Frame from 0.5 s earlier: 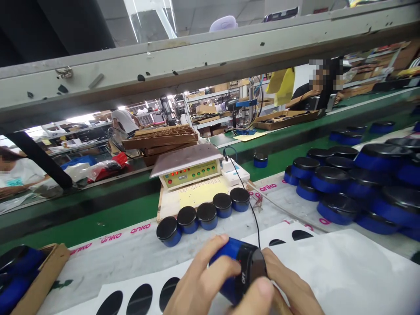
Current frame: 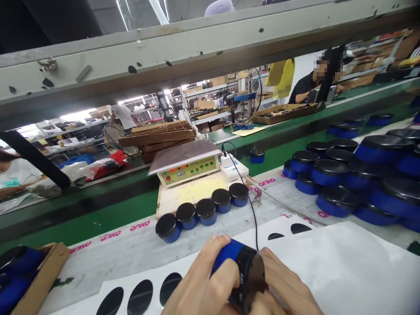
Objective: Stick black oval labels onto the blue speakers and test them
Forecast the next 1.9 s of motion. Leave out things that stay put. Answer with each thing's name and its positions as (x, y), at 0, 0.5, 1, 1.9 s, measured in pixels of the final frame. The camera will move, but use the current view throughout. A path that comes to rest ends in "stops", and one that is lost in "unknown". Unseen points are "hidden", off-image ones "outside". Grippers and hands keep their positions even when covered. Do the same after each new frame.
blue speaker with black top: hidden (231, 286) (232, 222) (232, 222)
blue speaker with black top: (167, 227) (167, 227) (167, 227) (157, 244)
black test cable with plug: (262, 202) (271, 198) (277, 194) (230, 186)

